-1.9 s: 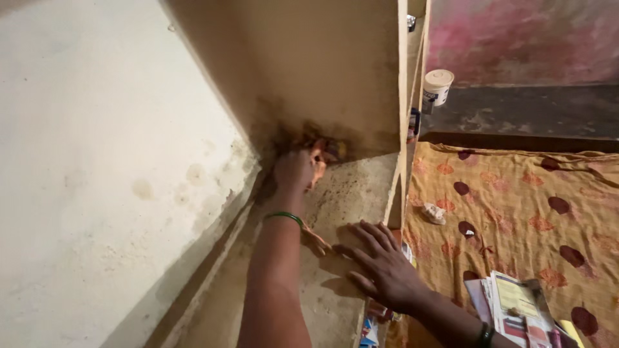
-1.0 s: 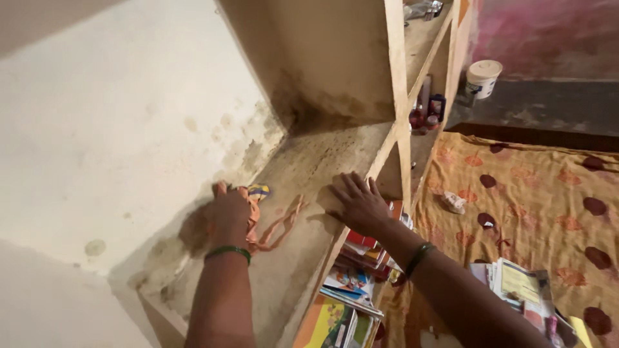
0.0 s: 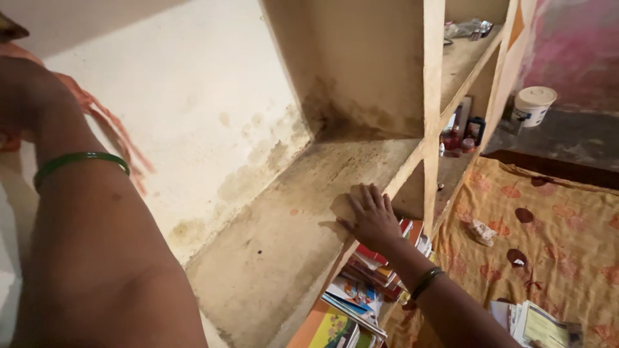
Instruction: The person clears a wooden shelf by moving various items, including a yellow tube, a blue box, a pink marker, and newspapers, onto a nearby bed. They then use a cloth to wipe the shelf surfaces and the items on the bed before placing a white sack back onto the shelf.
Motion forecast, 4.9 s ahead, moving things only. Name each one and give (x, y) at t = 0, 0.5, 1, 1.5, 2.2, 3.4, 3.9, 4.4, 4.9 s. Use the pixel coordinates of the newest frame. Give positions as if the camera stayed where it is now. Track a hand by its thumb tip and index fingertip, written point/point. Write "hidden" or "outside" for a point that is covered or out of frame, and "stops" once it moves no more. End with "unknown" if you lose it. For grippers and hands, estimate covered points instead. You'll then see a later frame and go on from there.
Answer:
orange cleaning cloth: (19, 68) (148, 189) (205, 249) (318, 214) (246, 226) (402, 203) (383, 188) (397, 162) (326, 185)
left hand: (61, 65)/(15, 51) (164, 178)/(134, 164) (234, 262)/(225, 240) (313, 201)/(312, 173) (248, 237)/(248, 222) (405, 190)/(413, 180) (389, 196)/(383, 175) (401, 155)/(397, 142) (328, 185)/(323, 185)
right hand: (340, 219)/(350, 192) (341, 221)/(349, 193) (340, 224)/(347, 196) (342, 228)/(347, 200) (346, 230)/(349, 202) (468, 193)/(454, 185) (470, 215)/(459, 208) (460, 222)/(451, 215) (465, 225)/(462, 215)

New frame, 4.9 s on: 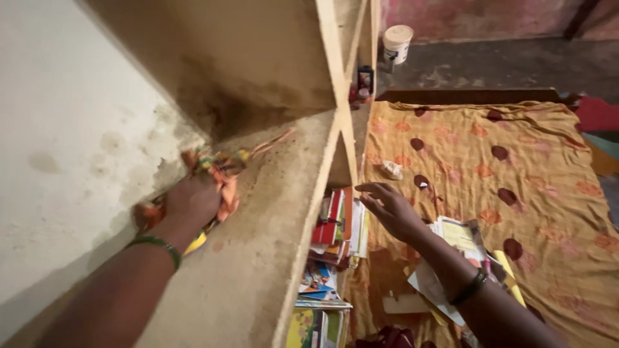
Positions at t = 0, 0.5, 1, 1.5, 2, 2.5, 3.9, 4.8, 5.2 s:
orange cleaning cloth: (213, 189) (189, 322) (323, 219) (277, 171) (268, 159) (250, 221) (262, 224) (273, 200) (260, 209)
left hand: (214, 188)/(210, 188) (243, 246)/(237, 234) (312, 205)/(299, 206) (286, 179)/(272, 153) (270, 165)/(257, 156) (246, 239)/(237, 206) (255, 229)/(255, 206) (277, 223)/(268, 167) (258, 217)/(255, 174)
right hand: (362, 200)/(359, 188) (384, 212)/(382, 201) (396, 212)/(394, 199) (303, 230)/(299, 196) (309, 235)/(293, 217) (309, 231)/(296, 213) (309, 232)/(299, 213) (266, 194)/(269, 158) (265, 214)/(265, 184)

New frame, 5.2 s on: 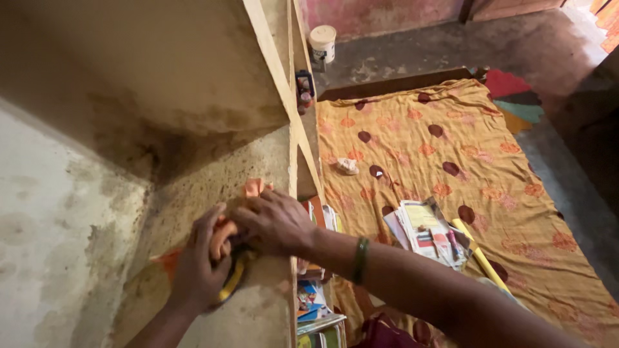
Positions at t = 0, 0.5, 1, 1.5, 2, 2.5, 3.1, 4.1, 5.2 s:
orange cleaning cloth: (228, 242) (223, 223) (235, 215) (237, 224) (214, 195) (214, 247) (180, 240) (193, 302) (209, 181)
left hand: (228, 250)/(215, 205) (222, 226)/(212, 202) (233, 249)/(214, 222) (277, 260)/(227, 187) (232, 186)/(224, 168) (236, 260)/(223, 229) (192, 253)/(178, 224) (205, 332)/(194, 293) (223, 184)/(206, 160)
right hand: (235, 245)/(228, 213) (236, 223)/(217, 186) (252, 251)/(219, 206) (247, 254)/(236, 179) (265, 226)/(262, 190) (272, 233)/(261, 199) (270, 233)/(266, 189) (267, 225)/(261, 184) (271, 234)/(264, 193)

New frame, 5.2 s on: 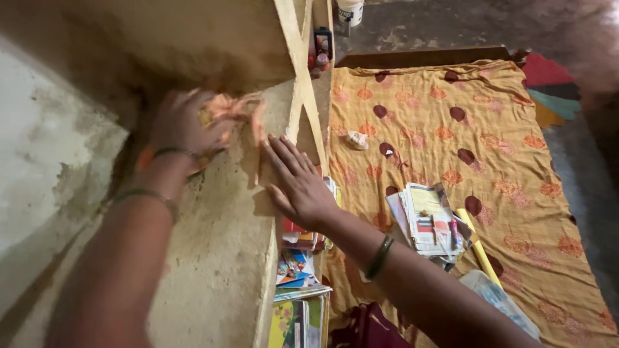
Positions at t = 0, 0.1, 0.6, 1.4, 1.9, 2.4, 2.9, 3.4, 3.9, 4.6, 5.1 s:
orange cleaning cloth: (211, 121) (171, 148) (99, 271) (420, 340) (509, 288) (517, 271) (521, 289) (523, 294) (501, 297) (500, 301) (509, 322)
left hand: (226, 126)/(211, 96) (197, 148)/(169, 109) (132, 265)/(106, 249) (441, 330)/(447, 313) (478, 272)/(490, 287) (496, 242)/(515, 260) (482, 252)/(478, 258) (507, 272)/(493, 271) (481, 276)/(495, 292) (458, 298)/(456, 287) (440, 304)/(448, 292)
right hand: (269, 189)/(268, 144) (267, 190)/(268, 146) (309, 214)/(322, 170) (485, 236)/(482, 219) outside (566, 292)/(573, 255) (547, 302)/(568, 291) (543, 295)/(545, 286) (514, 293)/(519, 281) (496, 302)/(509, 294) (490, 318)/(491, 311)

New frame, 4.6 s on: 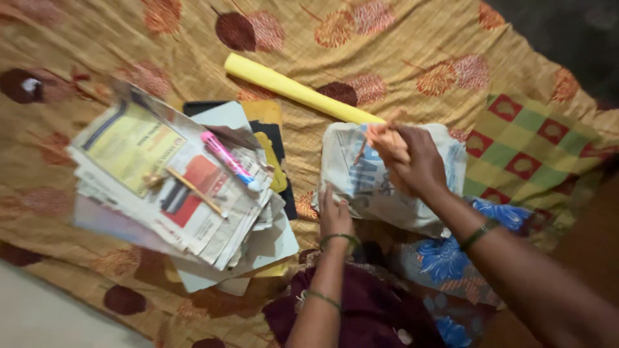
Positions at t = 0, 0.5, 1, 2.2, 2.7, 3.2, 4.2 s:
orange cleaning cloth: (392, 153) (428, 149) (377, 182) (475, 155) (453, 226) (398, 305) (437, 283)
white sack with blue print: (387, 182) (387, 182) (387, 182) (396, 175) (387, 190) (382, 211) (404, 219)
left hand: (343, 197)/(327, 179) (338, 210)/(333, 178) (318, 180)/(336, 174) (362, 194)/(329, 181) (356, 170)/(326, 161) (401, 199)/(341, 158) (352, 191)/(324, 171)
right hand: (388, 158)/(392, 124) (404, 173)/(395, 160) (361, 212)/(348, 200) (484, 159)/(467, 154) (470, 223)/(461, 198) (425, 317)/(412, 285) (452, 293)/(449, 266)

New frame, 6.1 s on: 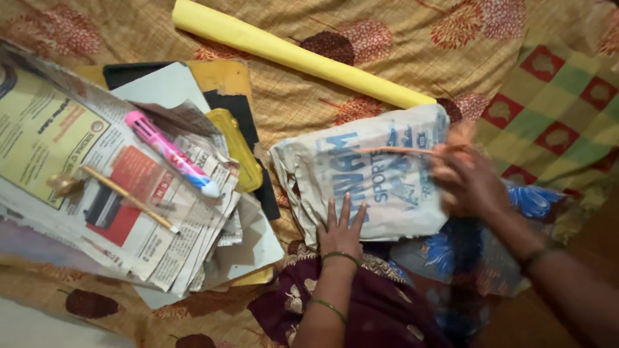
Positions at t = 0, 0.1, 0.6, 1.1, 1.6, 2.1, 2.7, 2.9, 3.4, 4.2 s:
orange cleaning cloth: (457, 162) (473, 178) (416, 209) (395, 174) (425, 177) (542, 124) (499, 97) (353, 249) (341, 212) (525, 110)
white sack with blue print: (363, 176) (363, 176) (363, 176) (363, 176) (372, 181) (404, 198) (414, 205) (421, 186) (423, 189) (404, 191)
left hand: (353, 245)/(363, 207) (358, 246)/(364, 210) (336, 221)/(324, 190) (305, 199)/(294, 199) (322, 198)/(321, 198) (452, 269)/(442, 251) (450, 292)/(451, 274) (447, 286)/(446, 268) (468, 307)/(466, 288) (379, 241)/(377, 214)
right hand: (441, 189)/(438, 156) (461, 192)/(463, 161) (422, 229)/(402, 212) (390, 198)/(375, 169) (438, 186)/(430, 152) (571, 161)/(598, 111) (465, 146)/(466, 99) (384, 249)/(354, 246) (395, 209)/(371, 176) (522, 121)/(503, 85)

